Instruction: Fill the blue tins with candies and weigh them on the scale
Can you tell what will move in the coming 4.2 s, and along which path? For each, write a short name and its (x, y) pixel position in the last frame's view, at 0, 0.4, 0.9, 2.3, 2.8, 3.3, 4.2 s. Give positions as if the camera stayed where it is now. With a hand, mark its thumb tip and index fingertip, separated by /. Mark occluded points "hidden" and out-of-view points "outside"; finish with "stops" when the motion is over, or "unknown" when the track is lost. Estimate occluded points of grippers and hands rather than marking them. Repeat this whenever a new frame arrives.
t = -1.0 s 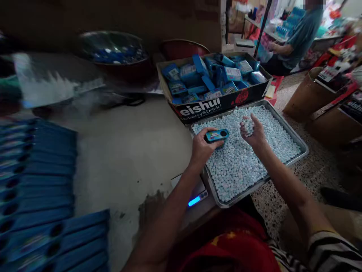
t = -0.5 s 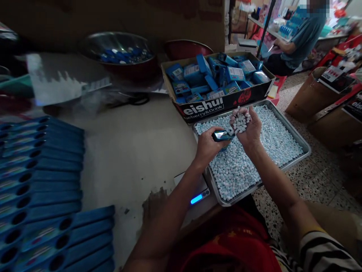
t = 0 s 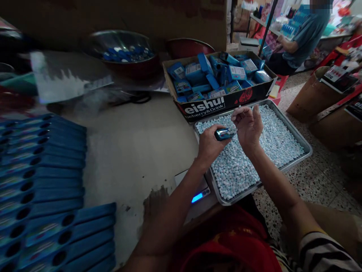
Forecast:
blue candy tin: (223, 134) (219, 135) (215, 141) (207, 148) (179, 184) (177, 188) (177, 188)
handful of white candies: (241, 126) (241, 129) (241, 133) (251, 138) (245, 141) (239, 151) (241, 153)
left hand: (229, 140)/(227, 130) (225, 141)/(220, 130) (223, 147)/(216, 137) (212, 151)/(205, 140) (189, 186)/(181, 174) (142, 209)/(133, 197) (148, 212)/(144, 201)
right hand: (258, 103)/(238, 115) (237, 130)/(239, 125) (234, 134)/(236, 134) (253, 130)/(252, 129) (245, 133)/(245, 132) (234, 144)/(237, 139) (235, 150)/(234, 143)

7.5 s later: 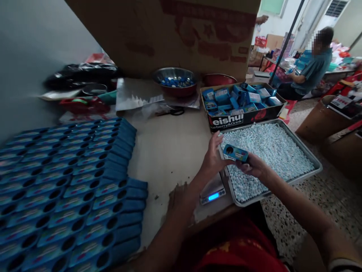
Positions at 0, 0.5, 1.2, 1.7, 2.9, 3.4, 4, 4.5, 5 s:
blue candy tin: (236, 154) (222, 144) (237, 146) (259, 143) (247, 139) (247, 139) (238, 140) stops
handful of white candies: hidden hidden hidden hidden (264, 129) (258, 133) (256, 134) (254, 134) (255, 129)
left hand: (236, 161)/(218, 134) (226, 141)/(221, 141) (241, 139)/(233, 136) (259, 135)/(256, 137) (253, 144)/(248, 136) (253, 144)/(248, 136) (244, 143)/(238, 137) (240, 147)/(237, 140) (245, 147)/(240, 139)
right hand: (239, 150)/(240, 153) (253, 144)/(254, 145) (256, 134)/(253, 132) (262, 137)/(261, 140) (276, 115)/(265, 116) (278, 117)/(259, 122) (252, 157)/(249, 144) (258, 123)/(253, 125) (268, 116)/(256, 117)

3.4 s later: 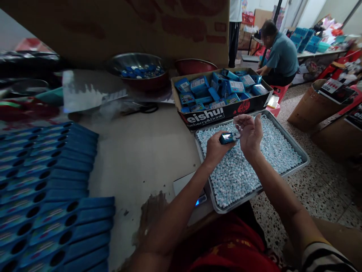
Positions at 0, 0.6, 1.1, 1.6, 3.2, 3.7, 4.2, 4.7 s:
blue candy tin: (228, 138) (217, 141) (217, 142) (220, 142) (220, 146) (217, 144) (212, 146) (175, 180)
handful of white candies: (238, 132) (237, 132) (236, 131) (235, 126) (243, 133) (248, 136) (250, 147) (246, 155)
left hand: (235, 143)/(230, 134) (224, 143)/(218, 137) (222, 147)/(218, 139) (226, 147)/(221, 138) (227, 151)/(221, 143) (226, 150)/(220, 140) (220, 152)/(213, 142) (181, 186)/(173, 174)
right hand: (260, 112)/(238, 118) (238, 155)/(235, 141) (239, 119)/(235, 120) (249, 110)/(235, 112) (246, 122)/(242, 127) (250, 118)/(249, 128) (246, 138)/(249, 139) (242, 148)/(243, 146)

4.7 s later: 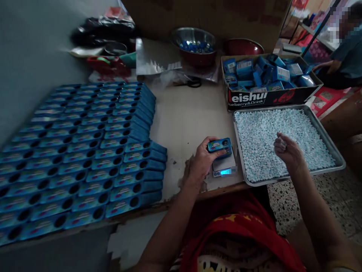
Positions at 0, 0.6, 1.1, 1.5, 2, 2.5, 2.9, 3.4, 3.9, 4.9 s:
blue candy tin: (219, 147) (220, 153) (220, 153) (220, 153) (220, 153) (239, 138) (229, 139) (233, 137) (202, 129) (217, 152)
handful of white candies: (281, 144) (269, 145) (260, 149) (246, 146) (242, 142) hidden hidden hidden hidden hidden
left hand: (226, 151)/(218, 141) (210, 158)/(200, 144) (192, 159)/(185, 152) (196, 160)/(191, 152) (214, 162)/(204, 147) (237, 143)/(246, 139) (232, 143)/(226, 134) (227, 141)/(234, 134) (209, 133)/(198, 123) (206, 159)/(196, 143)
right hand: (278, 136)/(280, 135) (263, 140)/(265, 138) (252, 143)/(251, 140) (237, 141)/(237, 140) (235, 136)/(236, 136) (256, 133)/(249, 136) (253, 138)/(249, 138) (248, 133)/(243, 135) (258, 127)/(257, 125) unknown

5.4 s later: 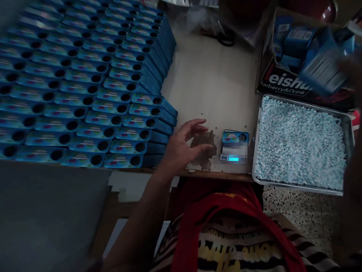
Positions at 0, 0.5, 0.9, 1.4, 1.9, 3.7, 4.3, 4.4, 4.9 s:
blue candy tin: (235, 139) (234, 140) (198, 81) (181, 89) (167, 96) stops
blue candy tin: hidden (283, 131) (281, 130) (281, 131) (292, 148) (298, 129) (292, 133) (292, 132) (291, 126)
handful of white candies: hidden hidden hidden hidden hidden (341, 133) (329, 135) (329, 133) (319, 124)
left hand: (213, 146)/(204, 122) (236, 151)/(231, 126) (203, 87)/(199, 71) (196, 107)/(189, 94) (281, 166)/(287, 128) (296, 136)/(300, 125) (292, 140)/(296, 129) (291, 140)/(296, 129) (292, 133)/(298, 123)

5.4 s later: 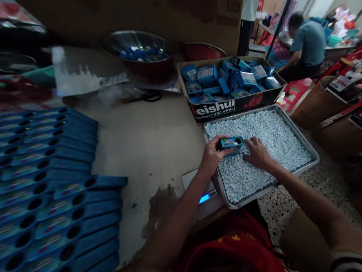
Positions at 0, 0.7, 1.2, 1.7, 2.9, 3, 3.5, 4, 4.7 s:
blue candy tin: (231, 144) (230, 153) (231, 150) (232, 159) (232, 151) (233, 151) (229, 148) (225, 155) (208, 151)
handful of white candies: (246, 135) (252, 141) hidden hidden (253, 141) (254, 142) (257, 146) (259, 149) (248, 135)
left hand: (233, 148)/(229, 139) (236, 158)/(234, 146) (236, 155)/(233, 143) (234, 166)/(230, 151) (239, 156)/(235, 145) (237, 156)/(233, 143) (234, 154)/(229, 142) (224, 161)/(221, 148) (206, 155)/(202, 143)
right hand: (243, 155)/(243, 144) (263, 118)/(256, 130) (279, 130)/(257, 135) (237, 149)/(237, 140) (276, 122)/(253, 125) (285, 123)/(259, 123) (243, 166)/(245, 151) (258, 139)/(254, 142) (240, 133)/(240, 133)

